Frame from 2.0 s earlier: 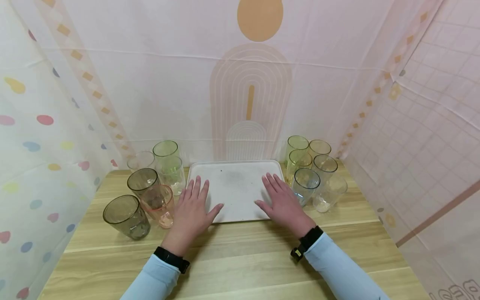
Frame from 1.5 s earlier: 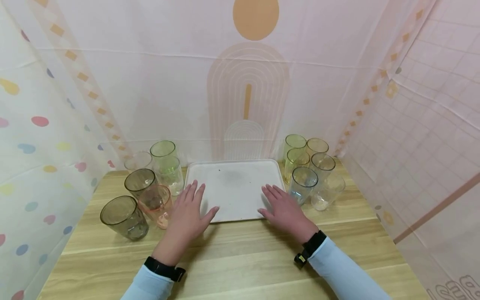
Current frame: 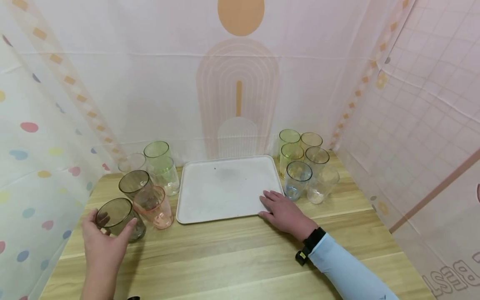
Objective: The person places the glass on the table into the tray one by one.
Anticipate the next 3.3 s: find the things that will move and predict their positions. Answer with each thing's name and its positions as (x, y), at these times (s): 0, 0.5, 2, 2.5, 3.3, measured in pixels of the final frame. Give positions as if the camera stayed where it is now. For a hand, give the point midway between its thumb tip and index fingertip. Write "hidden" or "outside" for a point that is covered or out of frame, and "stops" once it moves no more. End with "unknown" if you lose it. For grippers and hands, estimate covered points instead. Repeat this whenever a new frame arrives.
dark gray glass: (121, 221) (129, 232) (194, 172) (196, 157) (190, 155)
left hand: (106, 213) (116, 222) (183, 165) (183, 150) (177, 147)

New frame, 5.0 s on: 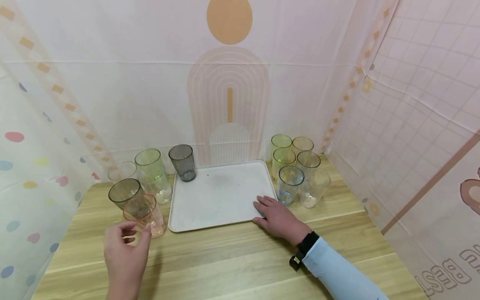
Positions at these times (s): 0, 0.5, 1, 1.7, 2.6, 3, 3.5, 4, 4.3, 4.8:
pink glass: (145, 216) (144, 217) (144, 216) (174, 192) (181, 180) stops
left hand: (134, 223) (131, 211) (136, 209) (163, 186) (172, 172) (172, 174) (170, 175) (169, 177) (164, 186) (121, 206)

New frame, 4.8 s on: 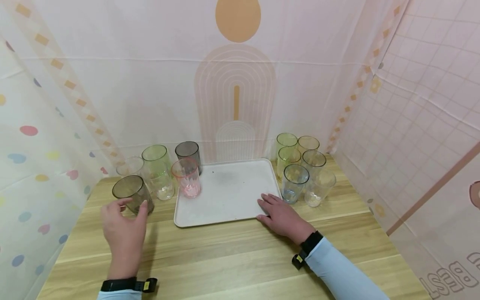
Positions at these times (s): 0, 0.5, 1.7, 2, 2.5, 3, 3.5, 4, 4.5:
dark gray glass: (134, 194) (133, 195) (157, 193) (174, 193) (180, 194) (182, 198) stops
left hand: (129, 201) (123, 193) (148, 191) (163, 191) (170, 193) (172, 196) (171, 198) (177, 209) (178, 210)

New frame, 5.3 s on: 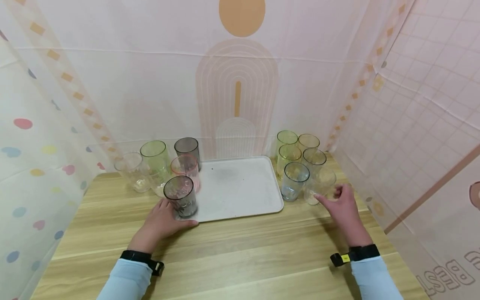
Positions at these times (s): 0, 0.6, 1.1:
clear glass: (319, 187) (320, 190) (307, 204)
right hand: (312, 190) (311, 180) (297, 193)

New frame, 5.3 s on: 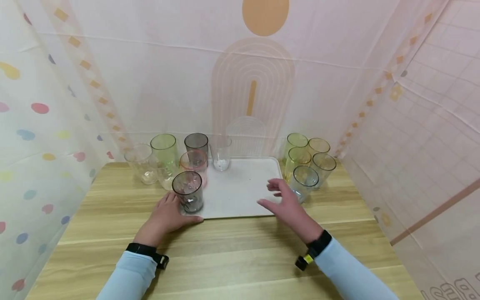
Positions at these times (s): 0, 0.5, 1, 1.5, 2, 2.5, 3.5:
blue glass: (304, 184) (304, 184) (303, 185) (301, 182) (263, 174) (231, 168) (222, 169)
right hand: (252, 190) (300, 193) (292, 181) (289, 178) (253, 171) (222, 164) (212, 167)

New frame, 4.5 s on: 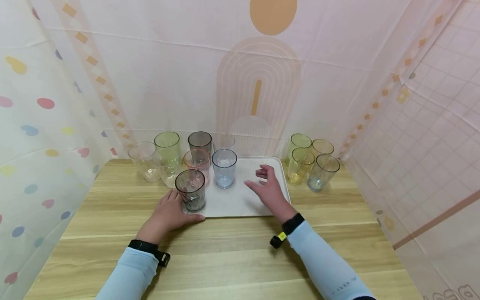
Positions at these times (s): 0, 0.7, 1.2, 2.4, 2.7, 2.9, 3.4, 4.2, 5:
blue glass: (323, 172) (323, 172) (324, 173) (276, 186) (257, 186) (246, 188) (224, 190) stops
right hand: (243, 173) (318, 173) (313, 169) (266, 182) (246, 183) (234, 185) (214, 187) (211, 187) (245, 186)

